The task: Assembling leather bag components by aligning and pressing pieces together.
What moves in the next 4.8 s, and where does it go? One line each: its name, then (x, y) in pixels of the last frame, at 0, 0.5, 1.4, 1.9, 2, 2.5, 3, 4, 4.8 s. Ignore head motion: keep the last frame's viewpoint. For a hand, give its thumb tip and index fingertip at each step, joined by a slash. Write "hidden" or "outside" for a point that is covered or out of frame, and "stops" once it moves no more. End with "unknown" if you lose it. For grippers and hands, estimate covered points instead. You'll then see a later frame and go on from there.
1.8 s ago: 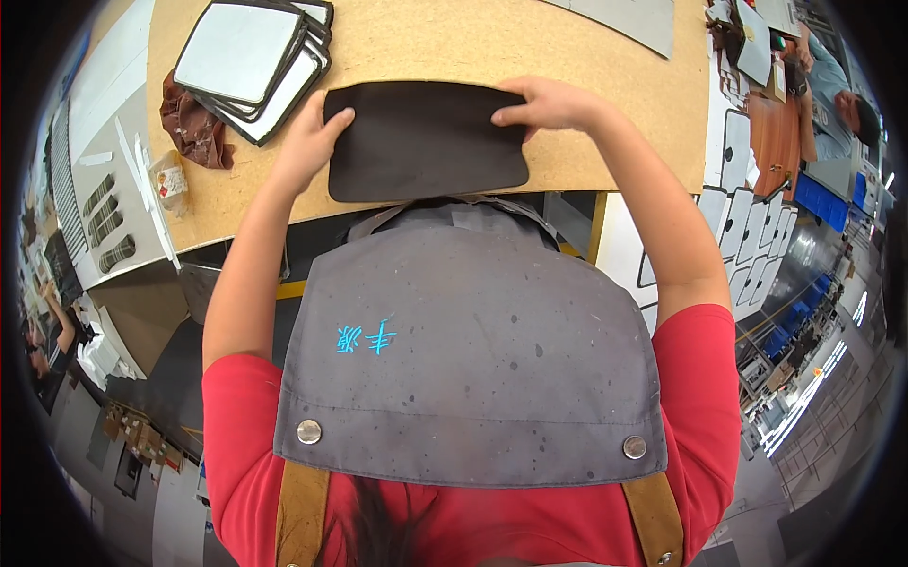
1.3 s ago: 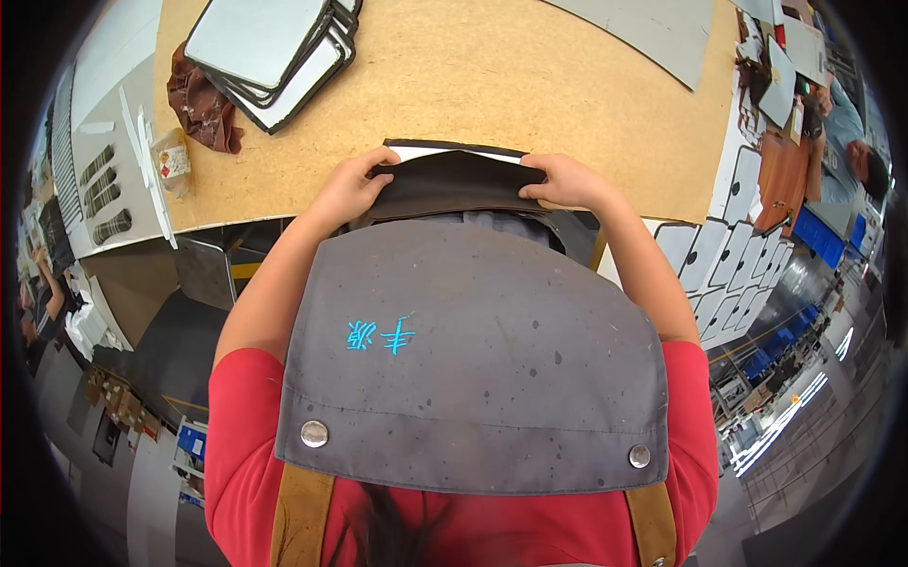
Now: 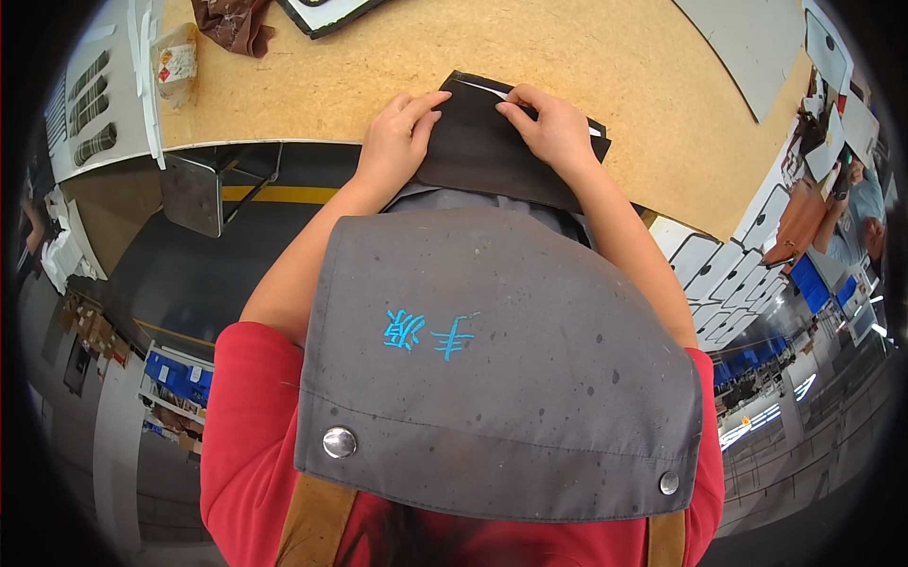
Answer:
dark brown leather piece: (494, 149) (492, 149) (494, 147) (496, 146) (495, 147) (495, 146) (498, 147) (501, 152) (512, 153)
left hand: (435, 115)/(445, 96) (434, 112)/(443, 94) (438, 116)/(451, 94) (425, 122)/(447, 98) (421, 126)/(447, 100) (420, 130)/(447, 102) (454, 142)/(463, 103) (459, 144)/(471, 108) (472, 151)/(488, 104)
right hand: (502, 109)/(512, 109) (501, 105)/(509, 108) (505, 107)/(517, 110) (505, 106)/(518, 109) (505, 105)/(517, 108) (502, 102)/(515, 107) (501, 102)/(516, 106) (498, 100)/(507, 103) (563, 132)/(568, 132)

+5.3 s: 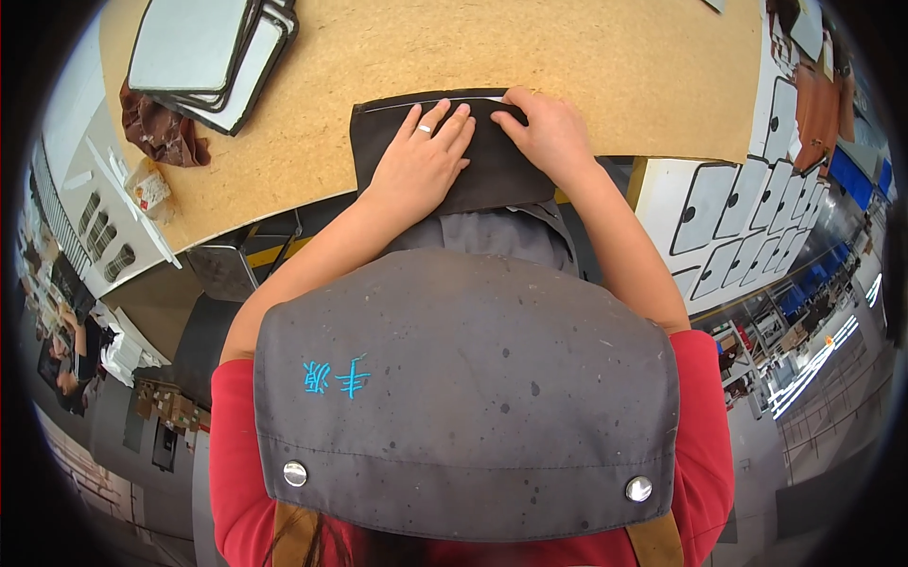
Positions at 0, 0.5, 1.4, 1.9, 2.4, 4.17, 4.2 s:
left hand: (461, 162)/(469, 120) (450, 160)/(462, 121) (485, 158)/(501, 121) (495, 154)/(513, 119) (493, 145)/(513, 117) (389, 169)/(394, 140) (391, 169)/(394, 138)
right hand: (499, 116)/(515, 106) (529, 109)/(534, 116) (529, 109)/(533, 114) (536, 110)/(547, 116) (533, 100)/(543, 105) (508, 127)/(482, 106) (493, 132)/(464, 111)

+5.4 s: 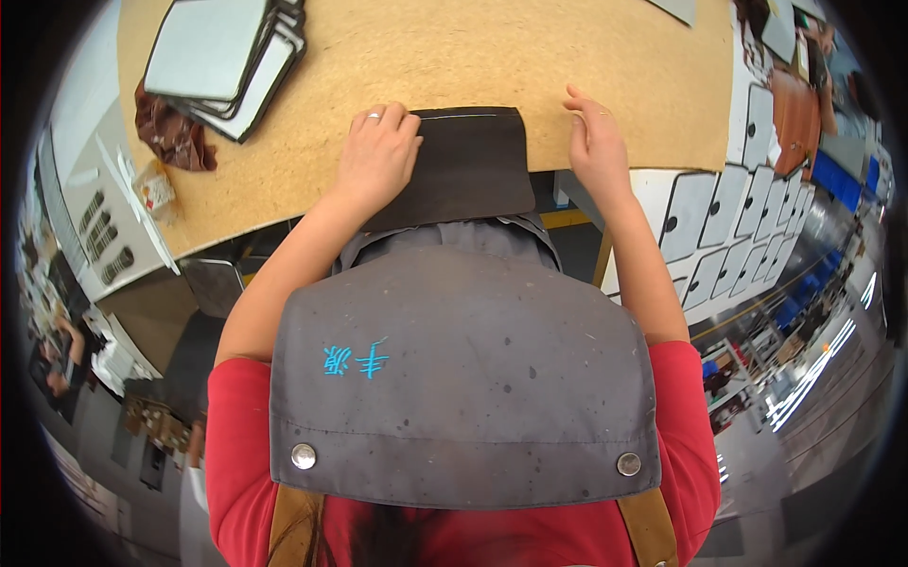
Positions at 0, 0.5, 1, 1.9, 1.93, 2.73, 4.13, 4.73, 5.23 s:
dark brown leather piece: (447, 169) (449, 155) (520, 36) (448, 82) (448, 82) (476, 100) (444, 103) stops
leather panel with white backing: (445, 112) (457, 94) (514, 13) (442, 53) (442, 53) (441, 81) (424, 72) (412, 75) (424, 77)
left hand: (415, 141)/(412, 122) (461, 103)/(459, 92) (415, 60)/(433, 28) (402, 95)/(423, 72) (399, 97)/(420, 75) (425, 117)/(423, 104) (443, 115)/(439, 111) (446, 106)/(463, 94) (451, 109)/(460, 101)
right hand: (570, 121)/(564, 108) (515, 174)/(516, 187) (594, 116)/(613, 138) (557, 131)/(565, 131) (556, 132)/(564, 132) (527, 106)/(536, 107) (505, 114)/(513, 95) (498, 108)/(504, 101) (491, 109)/(489, 98)

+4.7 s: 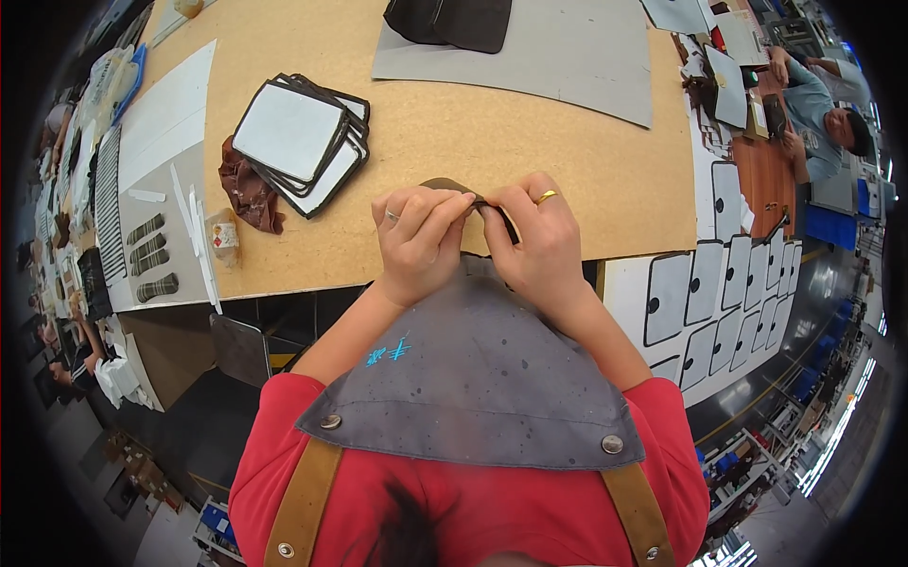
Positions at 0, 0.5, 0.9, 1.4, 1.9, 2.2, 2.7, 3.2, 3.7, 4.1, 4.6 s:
dark brown leather piece: (463, 200) (464, 200) (471, 190) (474, 204) (476, 197) (476, 172) (473, 179) (479, 173) (451, 145) (471, 146) (475, 242)
left hand: (464, 205)/(473, 196) (467, 207)/(472, 201) (460, 193)/(465, 184) (465, 191)/(474, 185) (465, 178)/(473, 170) (454, 164)/(458, 156) (446, 168)/(449, 159) (472, 170)/(480, 160) (422, 118)/(413, 107) (450, 150)/(451, 138) (464, 232)/(469, 218)
right hand: (493, 205)/(495, 199) (489, 206)/(487, 198) (490, 200)/(497, 189) (487, 190)/(486, 186) (487, 185)/(493, 181) (488, 179)/(501, 171) (500, 167)/(506, 164) (492, 170)/(497, 169) (488, 180)/(504, 189) (445, 209)/(459, 200) (503, 234)/(506, 226)

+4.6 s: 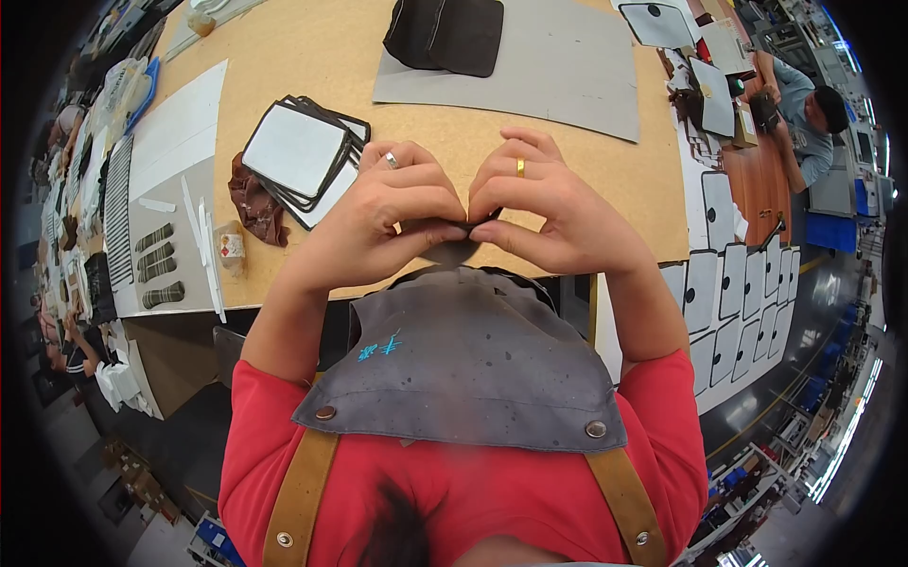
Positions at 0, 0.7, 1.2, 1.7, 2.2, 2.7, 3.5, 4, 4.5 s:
dark brown leather piece: (458, 244) (501, 243) (450, 88) (477, 207) (472, 216) (468, 212) (470, 192) (464, 234) (472, 243)
left hand: (450, 236)/(453, 223) (461, 241)/(450, 220) (297, 126)/(309, 115) (393, 173)/(399, 130) (444, 201)/(454, 186) (436, 193)/(434, 185) (437, 187)/(441, 174) (455, 222)/(455, 206) (467, 236)/(465, 215)
right hand: (484, 236)/(486, 229) (495, 205)/(486, 201) (591, 128)/(530, 113) (506, 193)/(514, 191) (549, 174)/(549, 173) (525, 193)/(519, 172) (528, 178)/(522, 174) (507, 220)/(511, 200) (503, 237)/(510, 223)

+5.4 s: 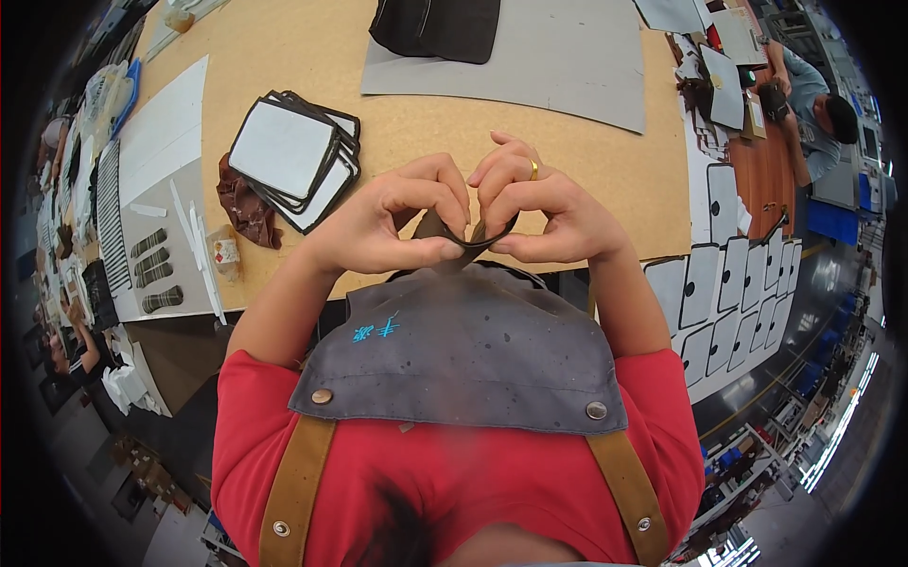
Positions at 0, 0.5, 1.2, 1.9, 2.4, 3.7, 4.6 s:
dark brown leather piece: (457, 249) (458, 251) (457, 254) (479, 258) (446, 267) (430, 201) (452, 246)
left hand: (454, 256)/(458, 243) (463, 252)/(455, 240) (444, 243)/(445, 233) (469, 243)/(467, 230) (473, 244)/(464, 229) (456, 156)/(462, 117) (476, 233)/(474, 213)
right hand: (496, 249)/(499, 242) (497, 246)/(501, 237) (496, 237)/(504, 224) (499, 242)/(506, 234) (505, 245)/(512, 236) (522, 175)/(525, 171) (499, 220)/(507, 215)

